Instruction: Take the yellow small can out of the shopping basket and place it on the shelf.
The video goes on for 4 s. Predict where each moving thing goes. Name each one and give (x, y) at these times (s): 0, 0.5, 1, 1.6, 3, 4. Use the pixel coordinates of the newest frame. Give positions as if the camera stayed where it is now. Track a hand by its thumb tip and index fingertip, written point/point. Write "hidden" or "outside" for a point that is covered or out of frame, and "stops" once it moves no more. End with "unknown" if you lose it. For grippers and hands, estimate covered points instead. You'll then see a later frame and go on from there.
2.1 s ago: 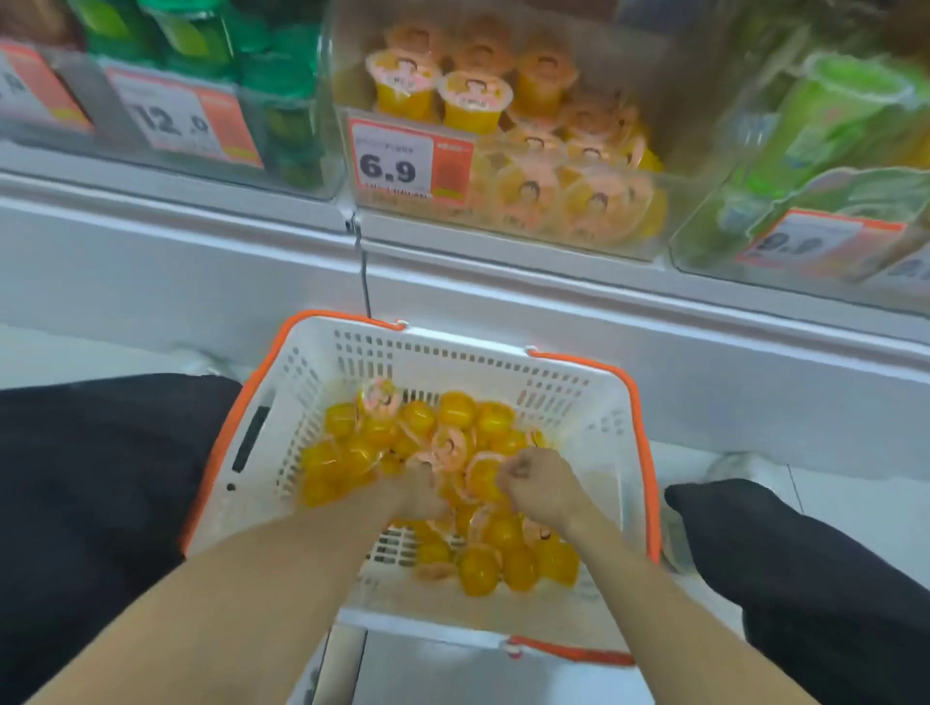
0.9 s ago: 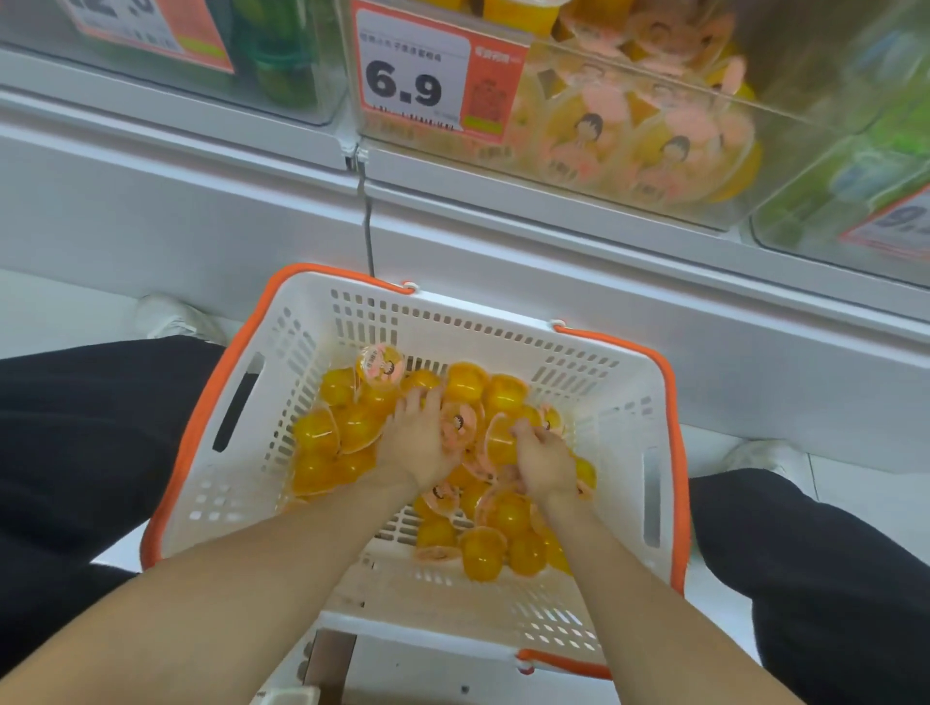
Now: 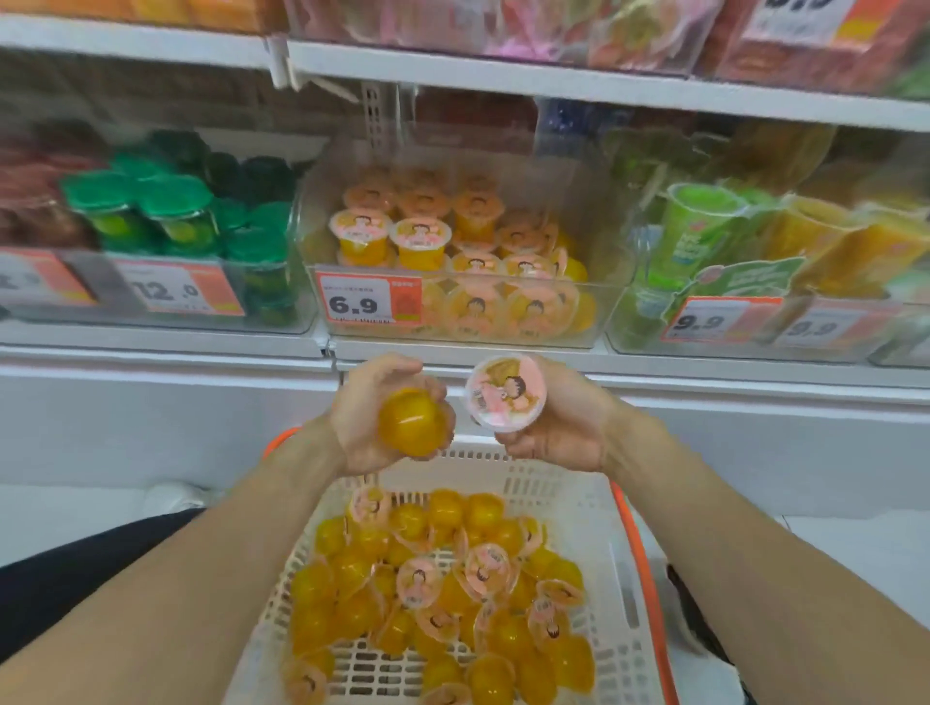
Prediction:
yellow jelly cup with pink lid: (506, 392) (510, 343) (482, 238) stops
yellow jelly cup with pink lid: (414, 422) (454, 390) (455, 343) (455, 347) (479, 282) (530, 207)
left hand: (433, 369)/(442, 406) (486, 340)/(460, 360) (458, 281)/(455, 303) (447, 289)/(454, 302) (468, 254)/(457, 256) (446, 305)/(459, 308)
right hand: (495, 371)/(484, 389) (537, 302)/(478, 326) (499, 256)/(505, 247) (494, 255)/(493, 250) (471, 312)/(483, 304) (517, 196)/(518, 194)

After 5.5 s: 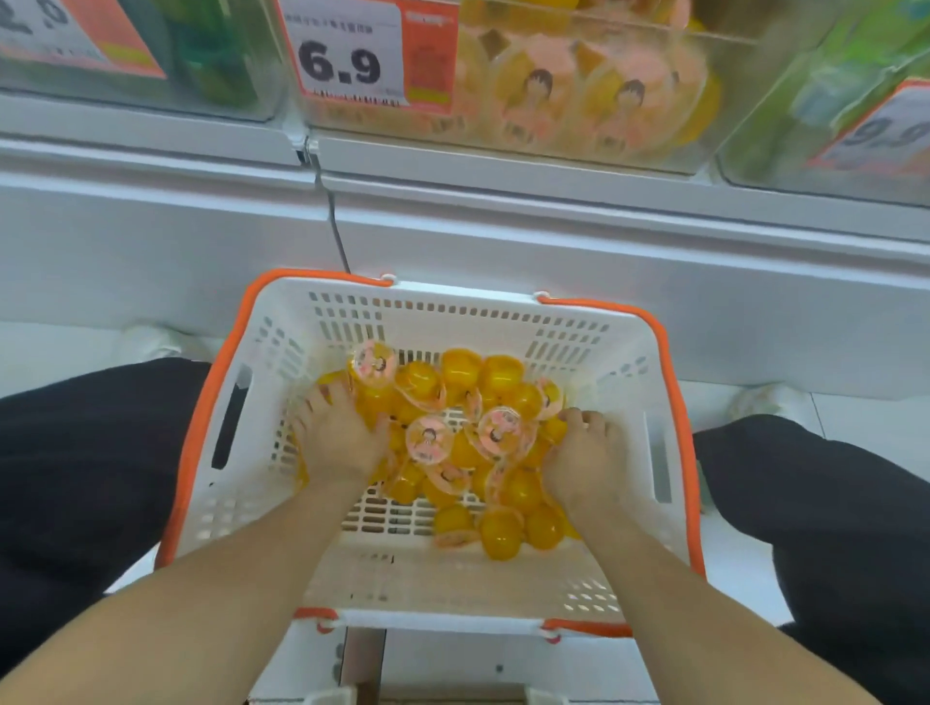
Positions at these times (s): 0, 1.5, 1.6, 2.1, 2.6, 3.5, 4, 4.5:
yellow jelly cup with pink lid: hidden (603, 288) (600, 277) (634, 93) outside outside stops
yellow jelly cup with pink lid: hidden (459, 342) (462, 337) (577, 270) (555, 215) (532, 70) outside outside
left hand: (382, 415)/(343, 395) (603, 252)/(554, 312) (594, 254)/(553, 320) (620, 77)/(617, 190) (539, 52)/(585, 126) (492, 22)/(530, 44) outside (588, 34)/outside
right hand: (562, 446)/(564, 415) (585, 199)/(547, 257) (576, 204)/(547, 257) (630, 140)/(636, 151) outside outside outside/(641, 43) outside

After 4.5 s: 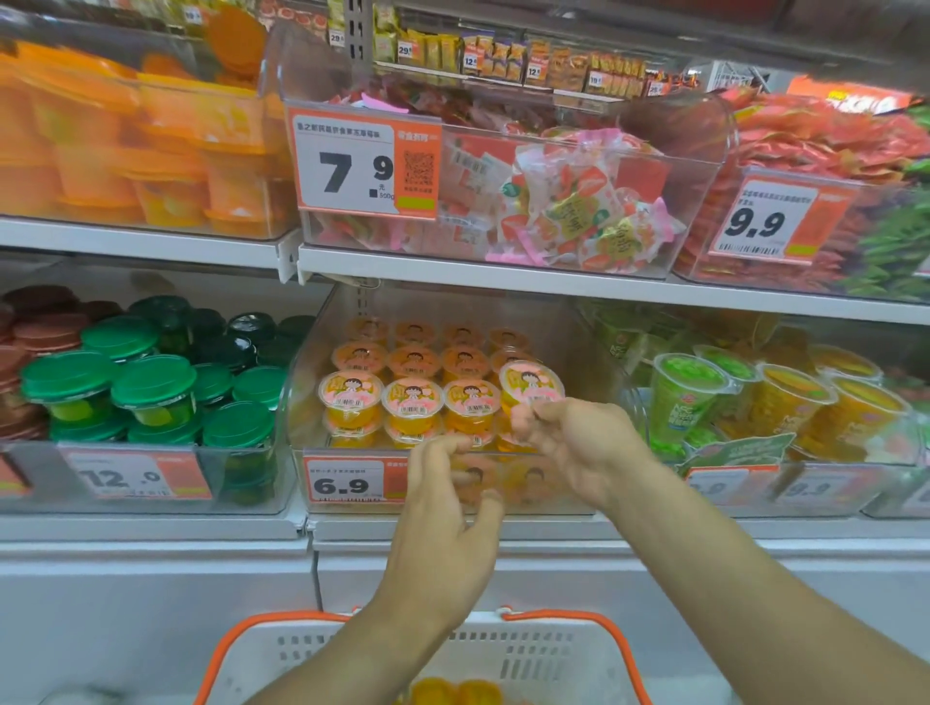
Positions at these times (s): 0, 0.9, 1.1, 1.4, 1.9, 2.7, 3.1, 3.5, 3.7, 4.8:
yellow jelly cup with pink lid: hidden hidden hidden hidden outside outside (574, 644) (569, 617) (558, 610) (303, 416)
yellow jelly cup with pink lid: hidden hidden hidden hidden outside outside outside (450, 647) (450, 635) (331, 515)
left hand: (495, 480)/(488, 442) (466, 533)/(467, 541) (421, 698)/(400, 687) outside outside (435, 665)/outside (534, 610)/(548, 657) (517, 574)/(495, 607) (532, 576)/(493, 589) (326, 487)/(350, 488)
right hand: (526, 411)/(517, 410) (534, 481)/(531, 483) outside outside outside (479, 692)/(457, 696) (536, 636)/(523, 554) (569, 554)/(496, 575) (563, 537)/(504, 568) (344, 387)/(329, 370)

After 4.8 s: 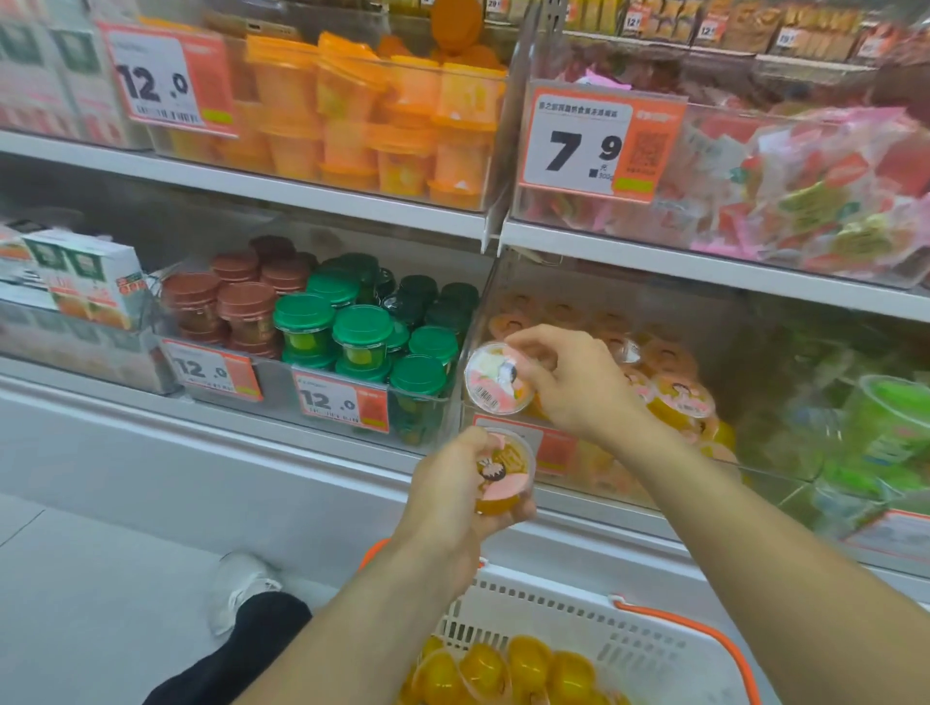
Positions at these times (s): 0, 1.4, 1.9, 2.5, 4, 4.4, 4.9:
yellow jelly cup with pink lid: (498, 470) (594, 400) (601, 393) (586, 405) (573, 404) stops
left hand: (499, 444)/(515, 449) (556, 407)/(552, 352) (527, 439)/(522, 355) (532, 442)/(526, 361) outside outside outside
right hand: (516, 357)/(502, 339) (611, 399)/(616, 379) (608, 368)/(571, 365) (582, 395)/(578, 371) outside outside outside

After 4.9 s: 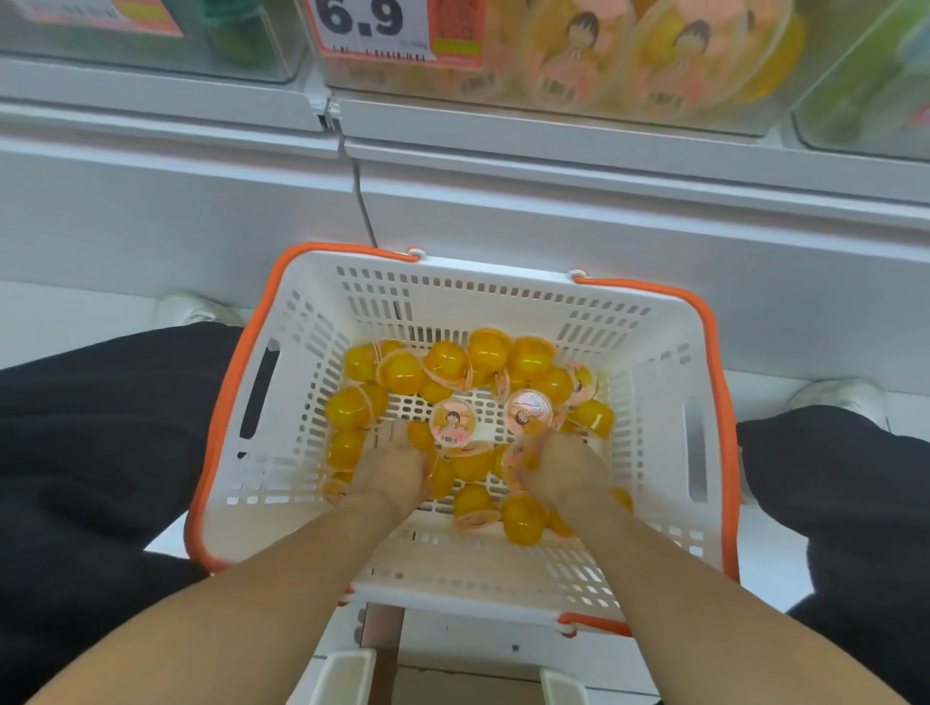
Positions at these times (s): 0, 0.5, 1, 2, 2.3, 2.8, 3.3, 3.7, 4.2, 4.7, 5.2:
yellow jelly cup with pink lid: (520, 462) (523, 469) (626, 291) outside outside outside outside stops
yellow jelly cup with pink lid: hidden (455, 412) (518, 186) (539, 84) (530, 91) (509, 64) (549, 2) outside outside outside outside
left hand: (431, 477)/(418, 464) (433, 408)/(434, 420) (507, 160)/(567, 166) outside outside outside outside outside outside outside outside
right hand: (522, 463)/(540, 459) (510, 475)/(525, 453) (678, 228)/(594, 269) outside outside outside outside outside outside outside outside

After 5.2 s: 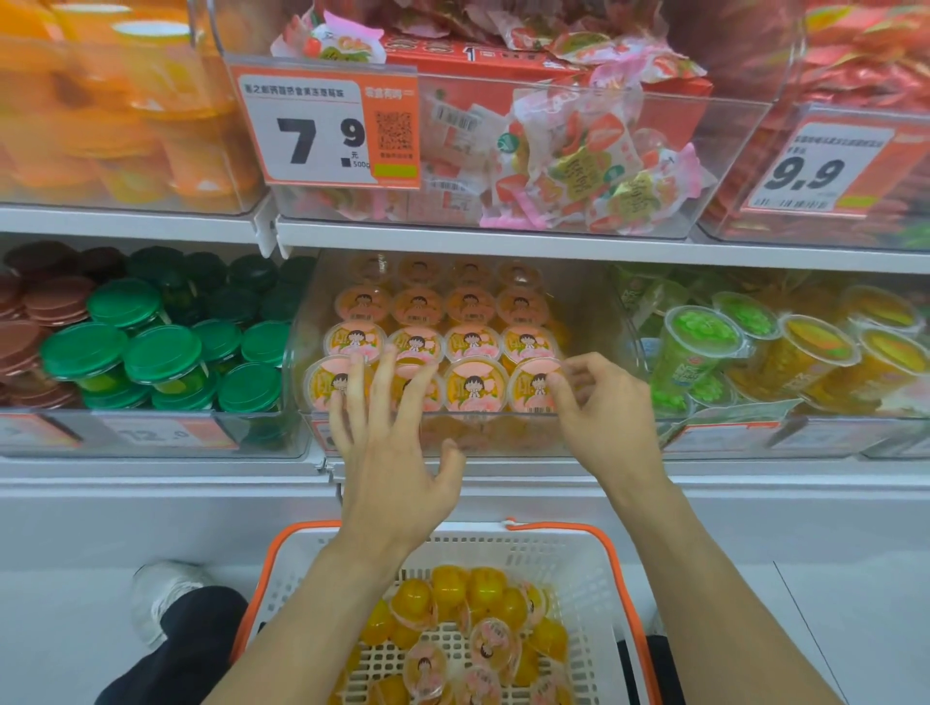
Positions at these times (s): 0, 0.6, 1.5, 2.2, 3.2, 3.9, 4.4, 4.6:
yellow jelly cup with pink lid: hidden hidden hidden (497, 631) (556, 577) (509, 509) (465, 365) (422, 301)
yellow jelly cup with pink lid: hidden hidden hidden (441, 584) (459, 573) (446, 553) (386, 472) (378, 445)
left hand: (450, 443)/(436, 363) (476, 615)/(479, 612) (411, 691)/(392, 684) (461, 585)/(431, 574) (484, 585)/(460, 579) (457, 481)/(470, 528) (367, 433)/(389, 454) (362, 411)/(376, 412)
right hand: (551, 370)/(561, 369) (498, 562)/(497, 537) (482, 645)/(487, 602) (503, 580)/(502, 585) (573, 569)/(533, 578) (536, 482)/(484, 486) (471, 358)/(485, 343) (407, 300)/(454, 293)

